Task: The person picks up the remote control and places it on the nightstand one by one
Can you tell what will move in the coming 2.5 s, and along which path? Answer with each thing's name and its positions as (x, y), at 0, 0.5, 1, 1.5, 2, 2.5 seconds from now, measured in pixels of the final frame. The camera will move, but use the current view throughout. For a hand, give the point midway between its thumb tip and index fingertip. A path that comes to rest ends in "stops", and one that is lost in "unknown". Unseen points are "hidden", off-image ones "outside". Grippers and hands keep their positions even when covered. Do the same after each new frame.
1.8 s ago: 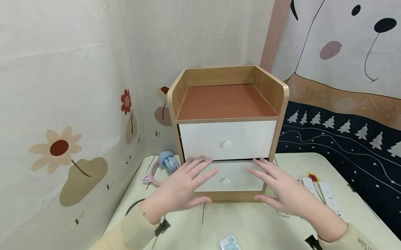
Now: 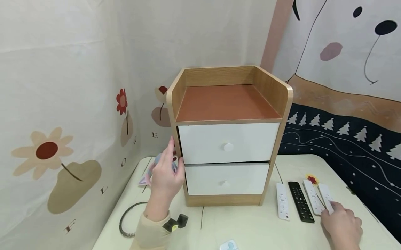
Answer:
white remote control: (326, 197) (327, 198) (325, 197) (315, 187) (302, 171) (315, 145)
right hand: (328, 211) (326, 210) (322, 205) (310, 194) (298, 177) (307, 160)

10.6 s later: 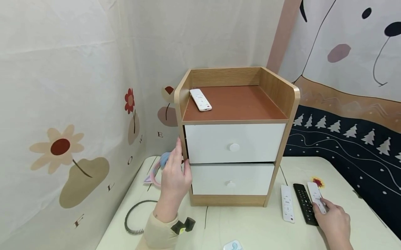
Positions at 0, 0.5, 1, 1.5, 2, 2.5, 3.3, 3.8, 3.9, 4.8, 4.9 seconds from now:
white remote control: (316, 198) (317, 198) (320, 196) (314, 185) (316, 164) (307, 141) (259, 116) (254, 113) (253, 113) (235, 100) (234, 100)
right hand: (316, 203) (316, 205) (315, 202) (309, 190) (308, 172) (294, 152) (257, 127) (252, 120) (251, 119) (234, 110) (231, 108)

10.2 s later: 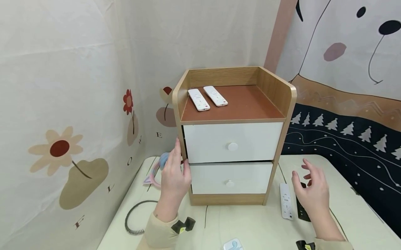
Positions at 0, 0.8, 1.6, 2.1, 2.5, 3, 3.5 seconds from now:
white remote control: (286, 201) (286, 201) (285, 197) (282, 185) (290, 164) (303, 126) (312, 99)
right hand: (295, 167) (280, 185) (279, 196) (279, 188) (285, 164) (299, 126) (312, 99)

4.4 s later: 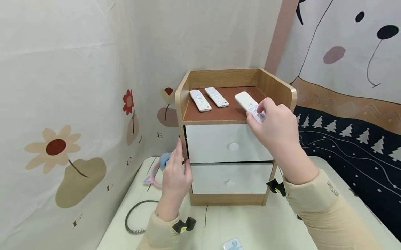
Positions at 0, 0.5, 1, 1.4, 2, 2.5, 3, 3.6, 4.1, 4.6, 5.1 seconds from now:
white remote control: (250, 107) (245, 107) (241, 103) (237, 101) stops
right hand: (251, 114) (245, 113) (238, 109) (235, 106) (234, 106) (235, 103) (243, 100) (276, 104) (294, 127) (294, 155) (296, 175)

